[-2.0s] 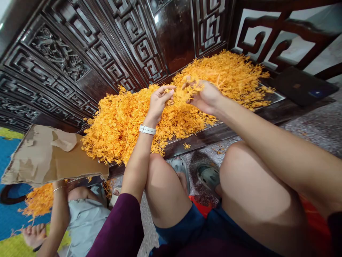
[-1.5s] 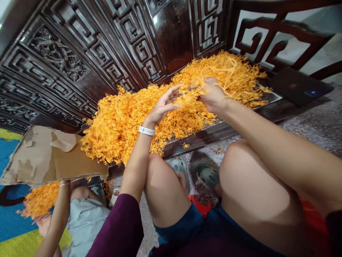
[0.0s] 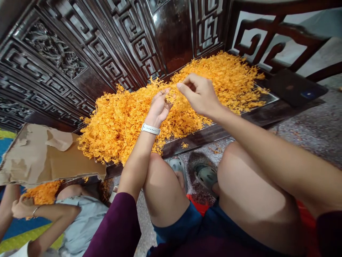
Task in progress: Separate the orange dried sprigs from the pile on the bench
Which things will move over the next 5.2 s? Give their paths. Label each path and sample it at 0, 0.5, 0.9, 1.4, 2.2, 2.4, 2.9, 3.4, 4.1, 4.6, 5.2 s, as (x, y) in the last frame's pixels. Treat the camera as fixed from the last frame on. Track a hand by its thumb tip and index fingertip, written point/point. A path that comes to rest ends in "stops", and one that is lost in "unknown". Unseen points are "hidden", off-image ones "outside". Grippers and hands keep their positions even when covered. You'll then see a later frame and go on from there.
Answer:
orange dried sprig: (163, 93) (161, 84) (186, 66) (196, 70) (191, 73) (192, 70) (184, 75) (185, 75) (163, 70) (177, 77) (184, 79)
left hand: (170, 89)/(169, 90) (164, 84)/(161, 88) (185, 73)/(183, 80) (197, 94)/(189, 83) (191, 93)/(190, 94) (191, 92)/(191, 91) (182, 88)/(183, 93) (180, 94)/(178, 96) (163, 84)/(165, 89) (177, 87)/(178, 87) (188, 89)/(191, 86)
right hand: (175, 85)/(183, 90) (175, 85)/(183, 93) (192, 75)/(194, 83) (196, 74)/(200, 83) (188, 78)/(195, 80) (189, 73)/(197, 78) (179, 83)/(187, 86) (181, 85)/(191, 87) (182, 90)/(189, 90) (189, 87)/(191, 86) (187, 89)/(186, 91)

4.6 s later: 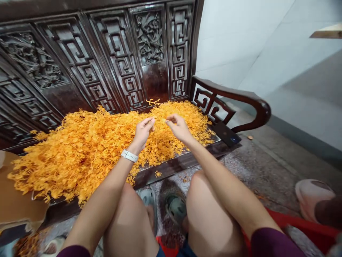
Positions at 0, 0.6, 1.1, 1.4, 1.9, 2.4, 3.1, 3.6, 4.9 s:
orange dried sprig: (157, 111) (162, 114) (156, 116) (151, 118) (148, 111) (152, 116) (144, 137) (143, 117) (157, 116)
left hand: (155, 118)/(156, 118) (164, 122)/(167, 120) (158, 123)/(159, 123) (151, 121)/(152, 124) (148, 117)/(150, 116) (154, 122)/(153, 121) (153, 119)/(149, 119) (142, 113)/(145, 118) (168, 123)/(164, 122)
right hand: (165, 120)/(166, 120) (163, 121)/(163, 123) (161, 121)/(163, 124) (168, 118)/(171, 120) (170, 120)/(169, 113) (157, 122)/(160, 121) (151, 148)/(155, 145) (154, 124)/(153, 121) (162, 121)/(166, 119)

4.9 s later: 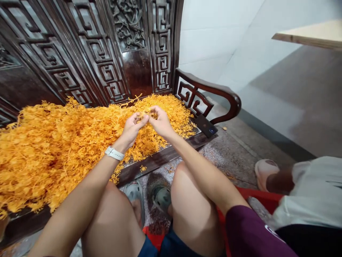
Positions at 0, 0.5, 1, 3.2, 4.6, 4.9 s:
orange dried sprig: (138, 109) (128, 105) (138, 105) (132, 124) (119, 101) (132, 103)
left hand: (150, 116)/(147, 116) (138, 113)/(135, 114) (142, 114)/(139, 117) (134, 110)/(136, 123) (106, 97)/(123, 109) (129, 103)/(137, 113)

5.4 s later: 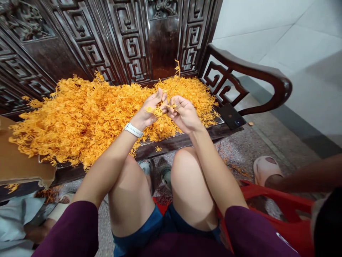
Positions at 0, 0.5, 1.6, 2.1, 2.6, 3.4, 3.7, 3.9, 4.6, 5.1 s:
orange dried sprig: (167, 100) (167, 96) (162, 90) (161, 100) (162, 110) (169, 101) (167, 101) (168, 106) (169, 120) (153, 105)
left hand: (164, 83)/(164, 100) (156, 80)/(159, 96) (173, 102)/(177, 96) (168, 106)/(168, 98) (160, 115)/(162, 108) (178, 97)/(167, 104) (175, 95)/(165, 103) (175, 92)/(167, 103) (174, 97)/(170, 104) (158, 83)/(157, 92)
right hand: (173, 98)/(173, 105) (181, 102)/(185, 109) (170, 97)/(170, 103) (186, 91)/(189, 97) (192, 92)/(193, 97) (177, 97)/(175, 100) (171, 101)/(172, 99) (171, 102)/(172, 102) (184, 106)/(182, 107) (199, 97)/(196, 101)

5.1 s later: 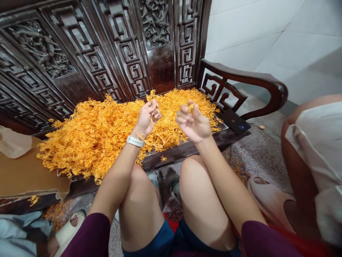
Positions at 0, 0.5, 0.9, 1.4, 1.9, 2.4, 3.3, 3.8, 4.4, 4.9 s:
orange dried sprig: (154, 118) (172, 119) (175, 130) (164, 125) (159, 113) (172, 116) (158, 111) (170, 118) (148, 122) (147, 126)
left hand: (157, 99)/(157, 106) (177, 110)/(171, 119) (179, 102)/(174, 114) (160, 95)/(158, 107) (163, 99)/(162, 109) (174, 107)/(170, 117) (158, 98)/(157, 107) (176, 115)/(166, 124) (152, 98)/(152, 112) (138, 92)/(145, 106)
right hand: (191, 108)/(191, 112) (174, 110)/(175, 113) (179, 109)/(180, 113) (174, 127)/(174, 129) (189, 104)/(185, 112) (177, 105)/(178, 114) (179, 105)/(170, 111) (170, 113)/(172, 114) (187, 115)/(192, 120) (174, 111)/(176, 110)

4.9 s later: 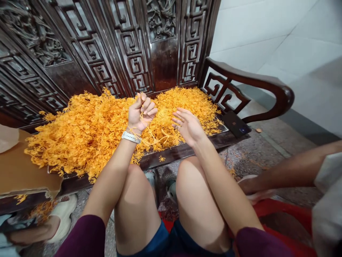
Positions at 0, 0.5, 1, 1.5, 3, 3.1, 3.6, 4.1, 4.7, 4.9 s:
orange dried sprig: (147, 125) (165, 127) (174, 123) (166, 134) (164, 108) (166, 109) (174, 109) (167, 108) (156, 104) (170, 108)
left hand: (139, 88)/(146, 103) (162, 96)/(172, 109) (179, 123)/(173, 120) (171, 104)/(170, 108) (169, 103)/(166, 97) (170, 103)/(169, 102) (179, 102)/(173, 110) (169, 94)/(167, 108) (151, 86)/(161, 97) (174, 91)/(174, 103)
right hand: (176, 111)/(178, 109) (182, 108)/(186, 110) (185, 107)/(190, 109) (189, 106)/(192, 107) (192, 104)/(191, 109) (193, 103)/(194, 109) (176, 117)/(180, 109) (162, 130)/(171, 108) (166, 120)/(169, 109) (174, 111)/(179, 108)

